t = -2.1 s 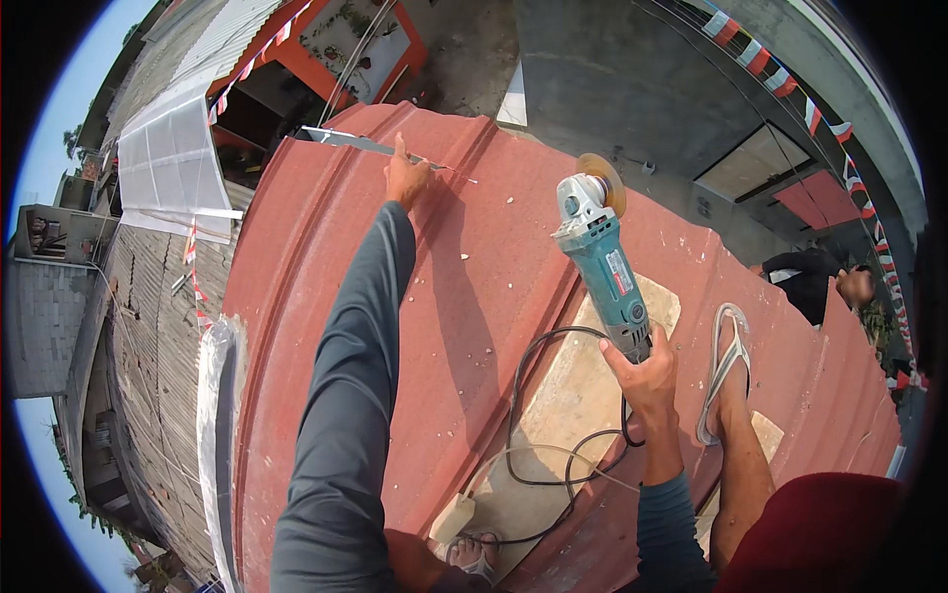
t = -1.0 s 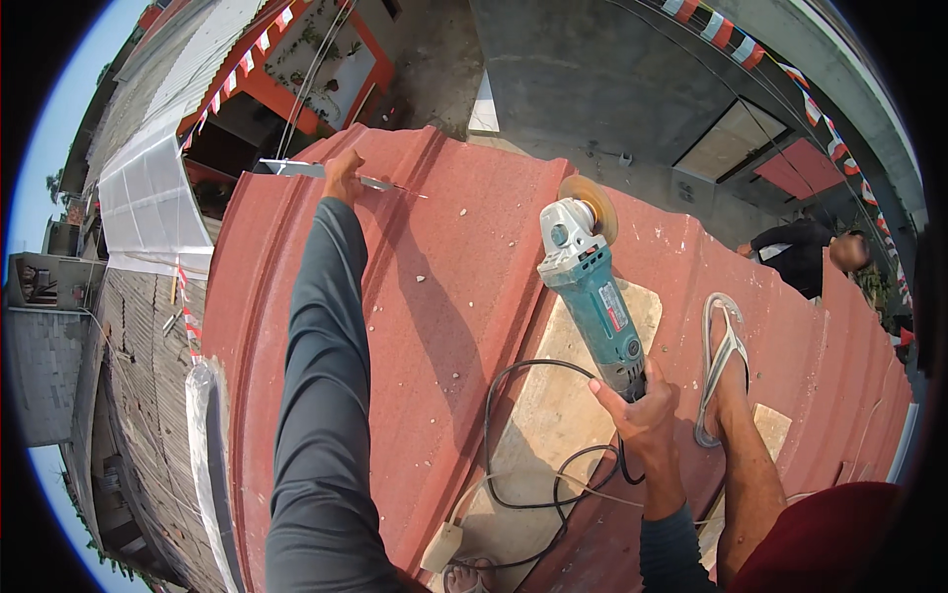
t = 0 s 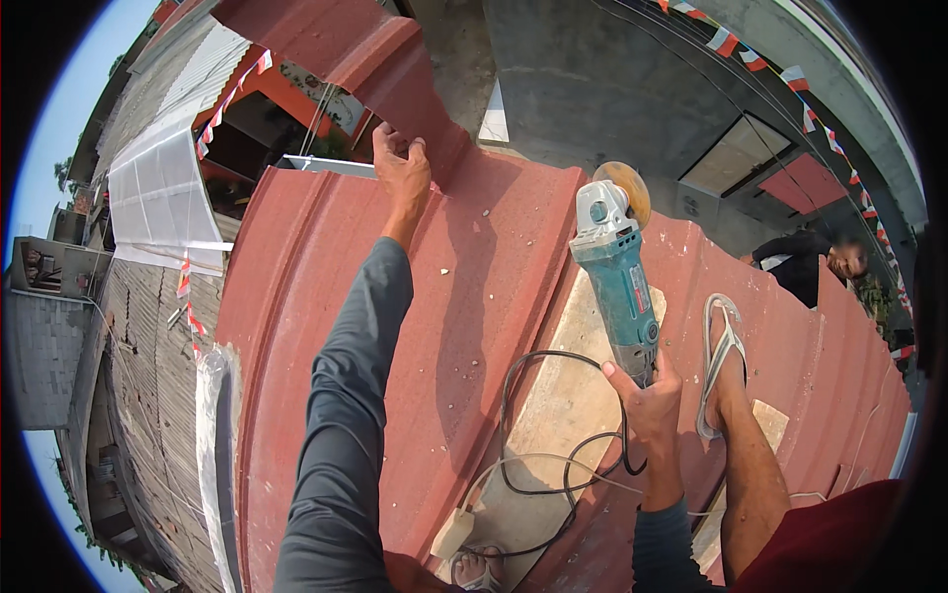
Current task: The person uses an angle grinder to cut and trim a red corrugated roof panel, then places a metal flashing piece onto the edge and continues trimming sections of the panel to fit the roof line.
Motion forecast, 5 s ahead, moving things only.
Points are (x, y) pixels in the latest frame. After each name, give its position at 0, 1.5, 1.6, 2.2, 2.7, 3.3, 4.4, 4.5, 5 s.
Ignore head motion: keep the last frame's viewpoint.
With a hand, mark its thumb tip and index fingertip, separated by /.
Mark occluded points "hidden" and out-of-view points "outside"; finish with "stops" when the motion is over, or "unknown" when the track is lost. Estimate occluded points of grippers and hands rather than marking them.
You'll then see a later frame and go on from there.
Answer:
teal angle grinder: (618, 277) (659, 316) (660, 314) (639, 315) (644, 304) (760, 293) hidden hidden hidden
partly cut strip of red roof panel: (355, 53) (542, 163) (542, 163) (542, 163) (542, 163) (547, 115) (379, 152) stops
left hand: (419, 138)/(400, 122) (418, 166)/(412, 153) (418, 167)/(411, 155) (417, 175)/(416, 166) (467, 191)/(471, 145) (553, 126)/(560, 118) (355, 410)/(326, 395) stops
right hand: (608, 366)/(631, 350) (627, 409)/(650, 393) (628, 408)/(652, 391) (617, 405)/(640, 388) (618, 403)/(635, 390) (690, 410)/(705, 393) (614, 128)/(712, 135) (719, 55)/(813, 99) unknown

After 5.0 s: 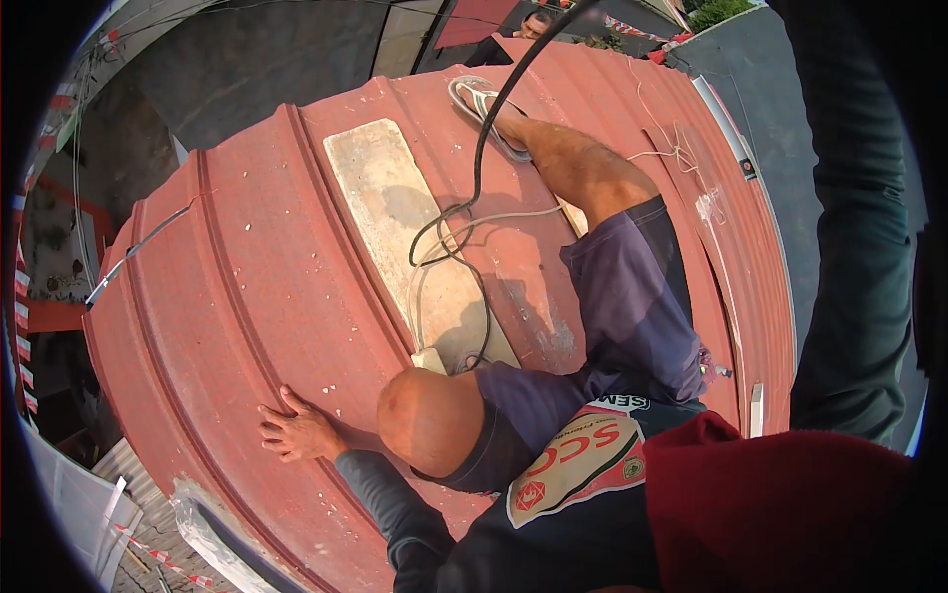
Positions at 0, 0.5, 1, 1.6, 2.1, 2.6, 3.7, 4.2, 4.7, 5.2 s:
teal angle grinder: hidden hidden (326, 176) (291, 332) (270, 353) (268, 406) hidden hidden (294, 432) (351, 405)
wide wooden plank: (415, 252) (415, 252) (415, 252) (415, 252) (415, 252) (415, 252) (415, 252) (415, 252) (415, 252) (412, 274)
cream extension cord with socket: (489, 219) (489, 219) (489, 219) (489, 219) (489, 219) (489, 219) (549, 180) (588, 170) (497, 164) (497, 164)
left hand: (286, 391)/(260, 410) (284, 393)/(258, 412) (358, 277)/(341, 255) (272, 331)/(279, 299) (265, 350)/(266, 324) (272, 403)/(263, 382) unknown
right hand: outside outside (408, 202)/(415, 149) (630, 246)/(645, 223) (582, 270)/(589, 248) (591, 238)/(591, 220) (680, 144)/(681, 127) (676, 158)/(670, 132) (437, 202)/(436, 191) (399, 198)/(411, 193)

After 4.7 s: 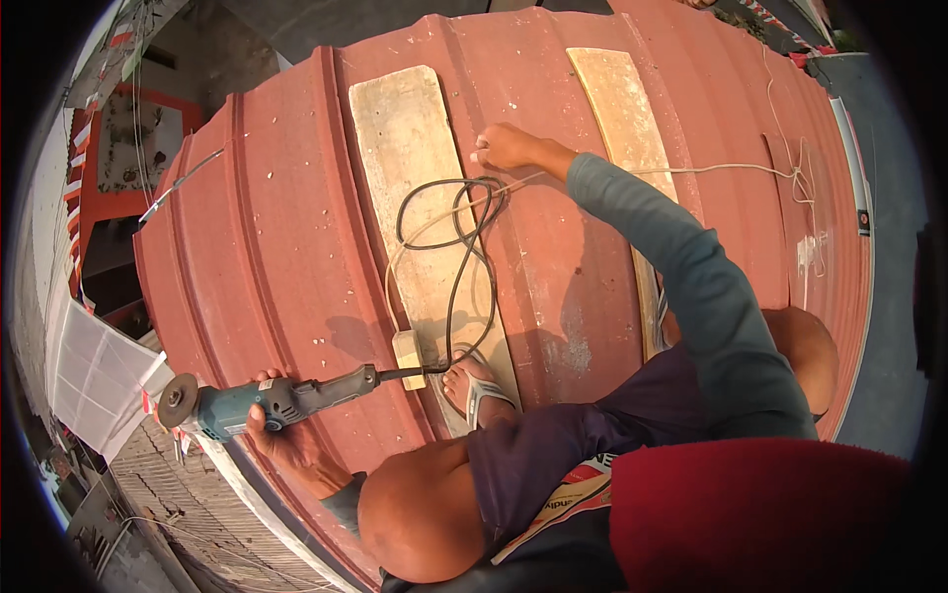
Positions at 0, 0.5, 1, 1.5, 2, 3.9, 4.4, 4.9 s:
teal angle grinder: (259, 406) (291, 412) (231, 450) outside outside (305, 130) (451, 1) (373, 63)
wide wooden plank: (432, 245) (436, 242) (434, 261) (430, 266) (424, 235) (408, 256) stops
left hand: (255, 412)/(251, 380) (288, 420)/(276, 385) (199, 483)/(182, 411) outside unknown
right hand: (479, 171)/(486, 154) (438, 158)/(457, 150) (435, 154)/(454, 146) (434, 149)/(452, 149) (422, 106)/(434, 107) (426, 164)/(414, 131) (517, 42)/(517, 27) (445, 78)/(452, 59)

